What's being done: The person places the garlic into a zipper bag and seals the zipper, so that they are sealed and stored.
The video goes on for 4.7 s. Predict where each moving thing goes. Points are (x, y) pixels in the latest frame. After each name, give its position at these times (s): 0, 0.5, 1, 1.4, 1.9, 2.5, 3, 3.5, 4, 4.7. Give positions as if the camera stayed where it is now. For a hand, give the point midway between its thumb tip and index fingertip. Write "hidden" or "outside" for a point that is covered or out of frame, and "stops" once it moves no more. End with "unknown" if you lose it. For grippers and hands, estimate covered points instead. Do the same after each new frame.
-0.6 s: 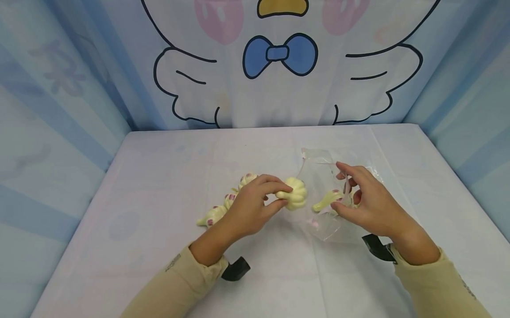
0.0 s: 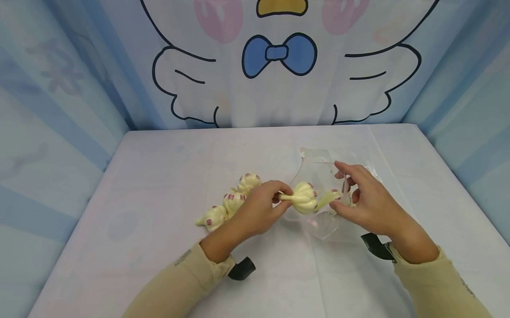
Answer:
garlic bulb: (304, 198) (310, 205) (312, 213) (313, 215) (316, 215) (319, 213) (325, 214) (331, 217) (335, 219) (334, 220)
left hand: (293, 199) (300, 204) (303, 209) (302, 209) (301, 217) (303, 216) (304, 210) (311, 206) (317, 206) (312, 205)

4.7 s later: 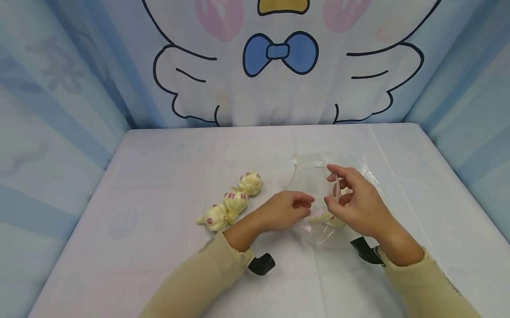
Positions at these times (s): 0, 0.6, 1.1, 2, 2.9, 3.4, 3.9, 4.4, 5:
garlic bulb: (217, 218) (217, 218) (217, 218) (216, 218) (210, 221) (229, 225) (258, 215) (272, 206) (286, 205)
left hand: (313, 205) (289, 215) (250, 212) (223, 214) (217, 219) (231, 223) (260, 213) (276, 203) (290, 203)

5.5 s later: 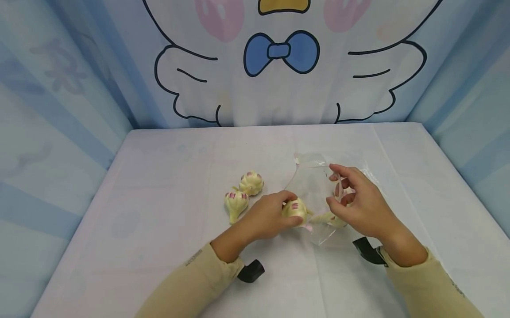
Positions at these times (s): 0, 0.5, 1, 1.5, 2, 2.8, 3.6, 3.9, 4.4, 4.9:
garlic bulb: (296, 211) (302, 212) (302, 213) (301, 212) (304, 210) (311, 202) (320, 196) stops
left hand: (300, 208) (306, 206) (301, 207) (285, 216) (289, 217) (306, 202) (316, 199) (320, 200) (314, 199) (294, 204)

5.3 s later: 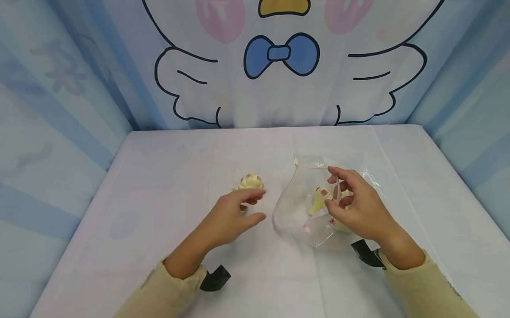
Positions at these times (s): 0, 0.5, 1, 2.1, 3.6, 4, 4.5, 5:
garlic bulb: (235, 204) (235, 204) (235, 204) (235, 203) (256, 197) (265, 198) (276, 200) (285, 201)
left hand: (267, 203) (245, 198) (240, 200) (240, 201) (258, 200) (267, 200) (276, 203) (286, 203)

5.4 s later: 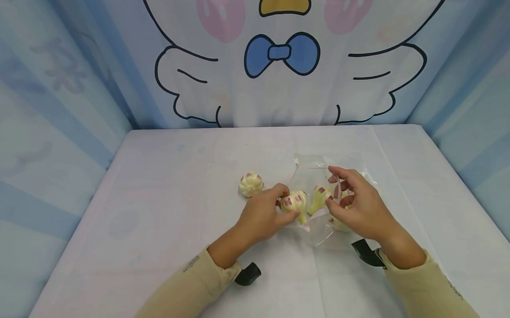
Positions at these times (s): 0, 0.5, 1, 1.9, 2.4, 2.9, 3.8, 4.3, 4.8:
garlic bulb: (295, 202) (294, 204) (297, 208) (309, 209) (316, 212) stops
left hand: (295, 205) (298, 203) (297, 208) (299, 210) (307, 209) (313, 206) (299, 203) (272, 187) (260, 183)

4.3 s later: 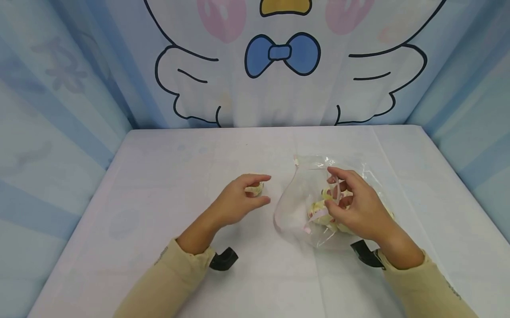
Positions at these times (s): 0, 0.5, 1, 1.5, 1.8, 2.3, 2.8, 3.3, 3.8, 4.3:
garlic bulb: (254, 187) (254, 187) (252, 184) (253, 184) (253, 185) (254, 185) (258, 188) (279, 202) (292, 207) (297, 216)
left hand: (272, 188) (261, 183) (257, 181) (256, 182) (255, 182) (255, 182) (259, 186) (277, 200) (290, 205) (295, 209)

